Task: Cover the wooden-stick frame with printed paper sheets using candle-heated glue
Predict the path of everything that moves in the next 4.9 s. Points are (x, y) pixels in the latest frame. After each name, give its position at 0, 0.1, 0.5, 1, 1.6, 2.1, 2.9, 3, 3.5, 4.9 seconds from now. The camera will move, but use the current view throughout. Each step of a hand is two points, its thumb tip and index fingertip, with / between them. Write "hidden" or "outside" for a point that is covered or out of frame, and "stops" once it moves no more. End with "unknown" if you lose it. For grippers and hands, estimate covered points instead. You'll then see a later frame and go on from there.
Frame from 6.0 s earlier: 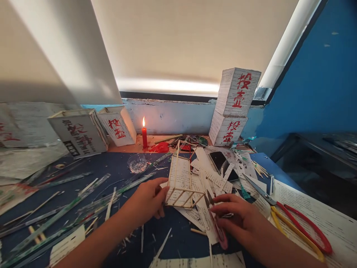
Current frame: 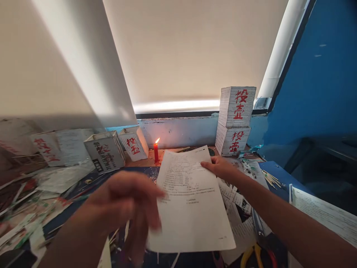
printed paper sheet: hidden (184, 198) (191, 196) (192, 191) (188, 189) (186, 191) (186, 186) (186, 185) (187, 185) (182, 155)

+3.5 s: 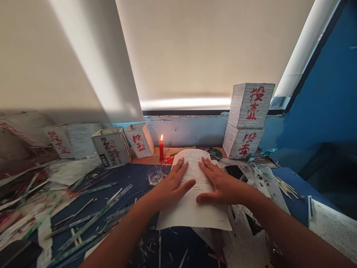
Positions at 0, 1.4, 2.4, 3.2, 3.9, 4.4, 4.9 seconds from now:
wooden-stick frame with paper panel: hidden (207, 180) (196, 174) (192, 194) (196, 201) stops
printed paper sheet: (194, 189) (190, 156) (189, 212) (203, 211) stops
left hand: (194, 182)/(188, 163) (192, 176)/(192, 161) (184, 214)/(199, 206) unknown
right hand: (199, 199)/(200, 163) (207, 177)/(202, 181) (214, 183)/(206, 180) (207, 210)/(204, 209) (260, 178)/(255, 178) (262, 177)/(259, 177) unknown

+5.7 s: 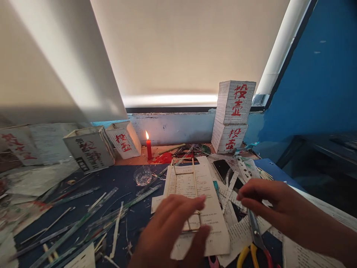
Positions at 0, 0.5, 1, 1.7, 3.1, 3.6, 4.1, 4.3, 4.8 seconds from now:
wooden-stick frame with paper panel: (185, 190) (185, 190) (185, 190) (179, 198) (178, 196) stops
translucent glue stick: (237, 191) (236, 239) hidden hidden (149, 137) stops
left hand: (202, 226)/(205, 201) (223, 246)/(233, 250) (145, 208)/(144, 203) (167, 185)/(170, 200) (168, 184)/(175, 204) stops
right hand: (243, 203)/(241, 202) (255, 265)/(239, 246) (261, 248)/(246, 240) (164, 139)/(165, 139) (150, 137)/(153, 136) stops

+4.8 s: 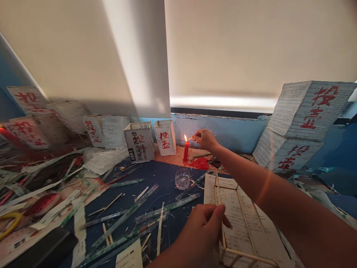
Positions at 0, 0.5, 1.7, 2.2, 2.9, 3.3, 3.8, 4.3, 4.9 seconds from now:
translucent glue stick: (191, 138) (191, 138) (191, 138) (192, 137) (192, 138) (219, 154) (238, 231) (233, 237) (229, 219)
left hand: (225, 204)/(232, 232) (225, 204)/(231, 231) (225, 203)/(231, 231) (225, 203)/(231, 232) (224, 201)/(231, 230) outside/(224, 244) outside/(229, 264) outside/(229, 264) outside/(227, 263)
right hand: (193, 138)/(195, 137) (193, 138)/(194, 138) (192, 138)/(194, 138) (192, 138)/(194, 138) (194, 135)/(196, 136) (224, 153)/(223, 154) (246, 223)/(245, 227) (240, 230)/(240, 236) (237, 215)/(236, 217)

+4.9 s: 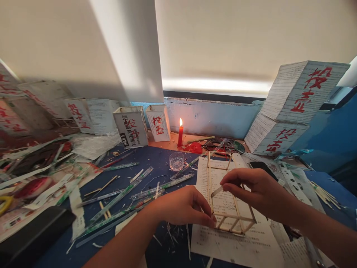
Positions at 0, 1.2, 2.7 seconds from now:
translucent glue stick: (218, 191) (216, 185) (215, 183)

